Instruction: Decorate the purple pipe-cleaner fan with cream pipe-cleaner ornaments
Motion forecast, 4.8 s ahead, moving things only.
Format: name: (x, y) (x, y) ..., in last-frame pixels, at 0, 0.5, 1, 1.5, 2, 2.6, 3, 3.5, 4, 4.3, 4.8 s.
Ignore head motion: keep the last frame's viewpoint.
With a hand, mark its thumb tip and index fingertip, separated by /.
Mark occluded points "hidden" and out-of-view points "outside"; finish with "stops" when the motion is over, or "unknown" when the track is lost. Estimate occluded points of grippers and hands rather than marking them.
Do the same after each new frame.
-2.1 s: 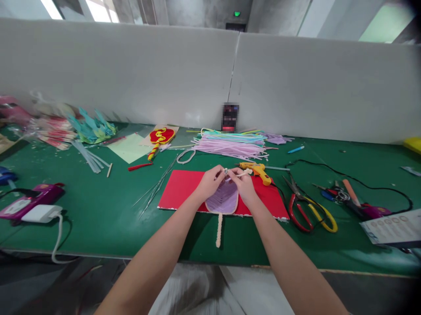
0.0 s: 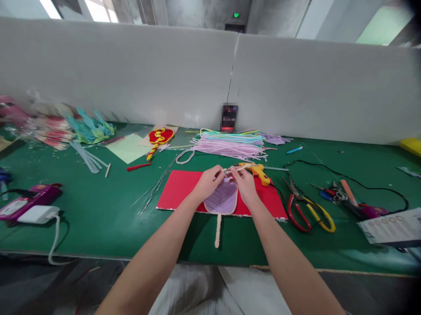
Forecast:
cream pipe-cleaner ornament: (237, 169) (234, 170) (233, 166) (237, 172) (240, 180) (239, 181) (239, 179) (231, 166) stops
left hand: (225, 173)/(224, 178) (226, 173)/(225, 178) (223, 169)/(221, 177) (227, 173)/(224, 181) (233, 184)/(231, 190) (233, 187)/(231, 191) (234, 184)/(232, 189) (225, 170)/(225, 177) (228, 173)/(226, 178) stops
right hand: (233, 168)/(229, 171) (228, 171)/(226, 173) (232, 169)/(230, 167) (243, 163)/(237, 164) (241, 167)/(241, 172) (239, 171)/(239, 175) (239, 168)/(238, 173) (236, 167)/(232, 168) (232, 170)/(231, 176) stops

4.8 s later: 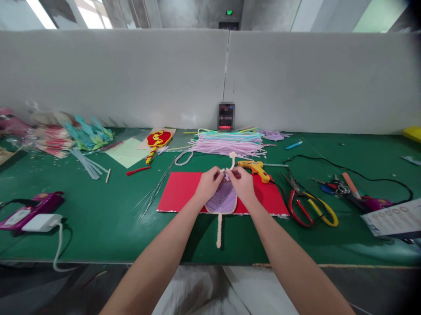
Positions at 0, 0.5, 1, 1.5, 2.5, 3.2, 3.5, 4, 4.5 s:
cream pipe-cleaner ornament: (232, 166) (233, 165) (232, 164) (233, 166) (236, 172) (236, 176) (233, 169) (236, 164) (236, 167)
left hand: (224, 173)/(223, 178) (223, 170)/(223, 178) (223, 172)/(223, 177) (224, 172)/(224, 178) (229, 177)/(227, 184) (232, 182)/(231, 190) (229, 176)/(227, 182) (223, 170)/(225, 177) (222, 169)/(224, 177)
right hand: (229, 169)/(229, 175) (228, 168)/(228, 173) (229, 168)/(227, 172) (227, 169)/(227, 173) (241, 161)/(235, 166) (238, 164)/(234, 168) (241, 161)/(235, 167) (233, 166)/(232, 171) (229, 168)/(229, 171)

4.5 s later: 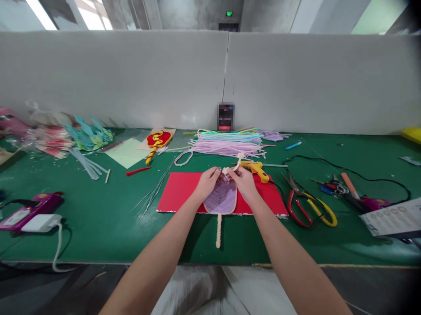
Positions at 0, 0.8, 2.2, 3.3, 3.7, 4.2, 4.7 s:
cream pipe-cleaner ornament: (236, 167) (237, 167) (236, 172) (238, 175) stops
left hand: (221, 169)/(223, 177) (224, 173)/(224, 175) (214, 166)/(219, 169) (223, 173)/(224, 177) stops

